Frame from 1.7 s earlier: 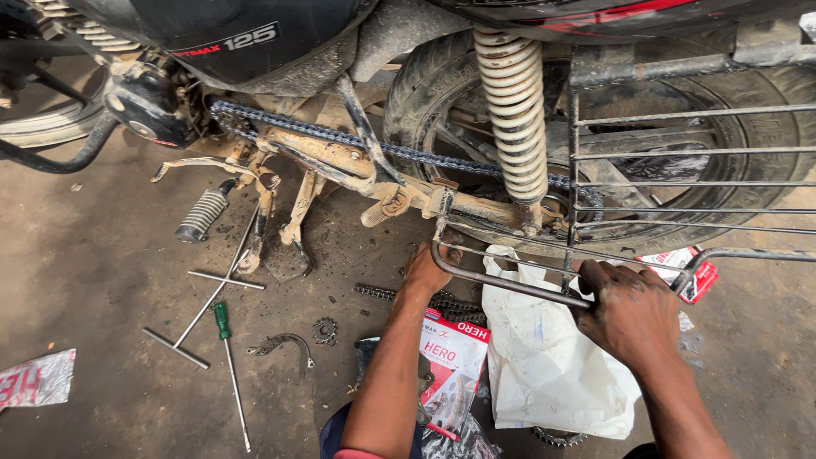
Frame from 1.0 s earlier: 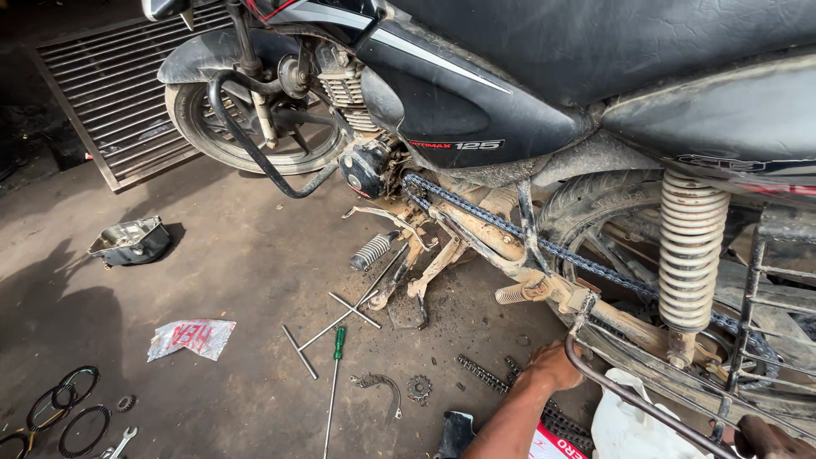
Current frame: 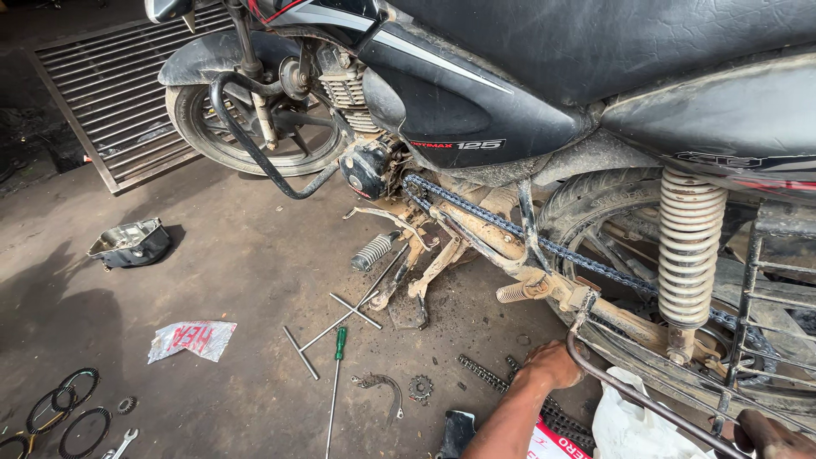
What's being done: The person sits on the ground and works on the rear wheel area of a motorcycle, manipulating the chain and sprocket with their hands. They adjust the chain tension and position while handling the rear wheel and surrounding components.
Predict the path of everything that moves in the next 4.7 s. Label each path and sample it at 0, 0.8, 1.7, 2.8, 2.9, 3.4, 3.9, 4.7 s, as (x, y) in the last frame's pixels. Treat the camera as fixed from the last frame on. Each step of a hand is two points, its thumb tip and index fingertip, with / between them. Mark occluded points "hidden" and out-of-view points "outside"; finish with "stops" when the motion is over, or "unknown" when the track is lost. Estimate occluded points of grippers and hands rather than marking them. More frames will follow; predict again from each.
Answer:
left hand: (584, 366)/(577, 360) (585, 369)/(572, 363) (589, 372)/(577, 366) (587, 380)/(583, 371) stops
right hand: (717, 394)/(732, 427) (711, 401)/(729, 427) (711, 413)/(731, 429) (708, 436)/(733, 444) (706, 439)/(730, 440) (718, 457)/(734, 445) outside/(734, 448) (715, 455)/(732, 446)

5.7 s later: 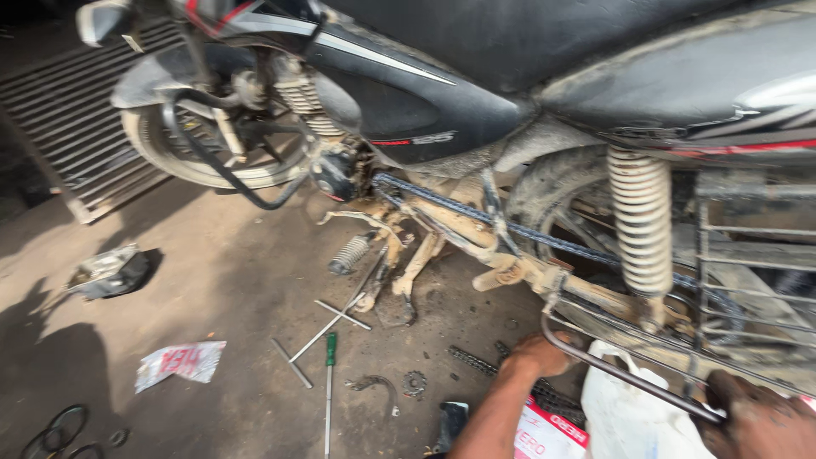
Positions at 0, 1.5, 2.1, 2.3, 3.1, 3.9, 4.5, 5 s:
left hand: (579, 357)/(573, 347) (542, 323)/(544, 315) (560, 372)/(548, 358) stops
right hand: (699, 417)/(716, 396) (705, 447)/(722, 413) (706, 441)/(724, 421) (706, 442)/(724, 420) (707, 443)/(722, 421) (703, 449)/(719, 417) stops

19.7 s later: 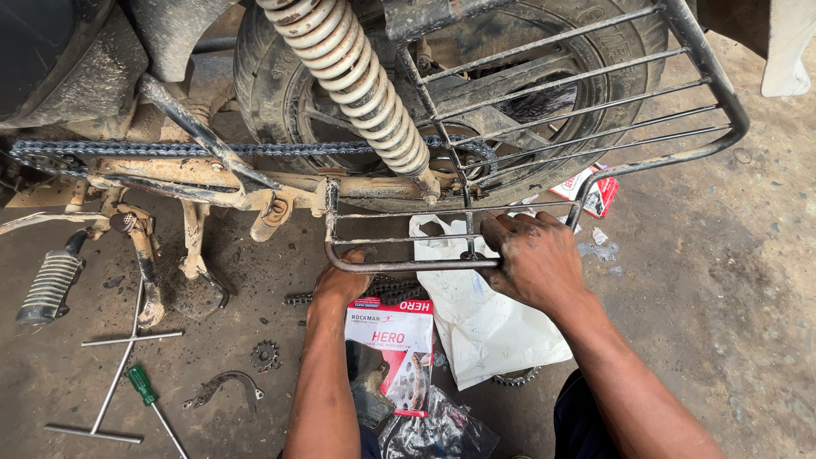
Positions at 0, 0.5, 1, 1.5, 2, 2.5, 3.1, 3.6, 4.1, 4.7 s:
blue-grey motorcycle drive chain: (256, 149) (256, 149) (256, 149) (256, 149) (256, 149) (300, 153) (295, 152) (288, 153) (289, 153) (257, 149)
left hand: (365, 269)/(364, 258) (375, 264)/(367, 255) (378, 252)/(366, 246) (371, 245)/(367, 232) (344, 230)/(343, 222) (352, 211)/(345, 196) (349, 216)/(344, 200) (351, 218)/(332, 198) (364, 238)/(341, 204) (411, 295)/(409, 271)
right hand: (487, 263)/(496, 239) (483, 264)/(496, 235) (470, 245)/(476, 209) (493, 265)/(495, 231) (490, 280)/(491, 237) (482, 283)/(487, 245) (475, 271)/(480, 245) (475, 282)/(478, 242) (479, 278)/(486, 246) (488, 279)/(490, 241)

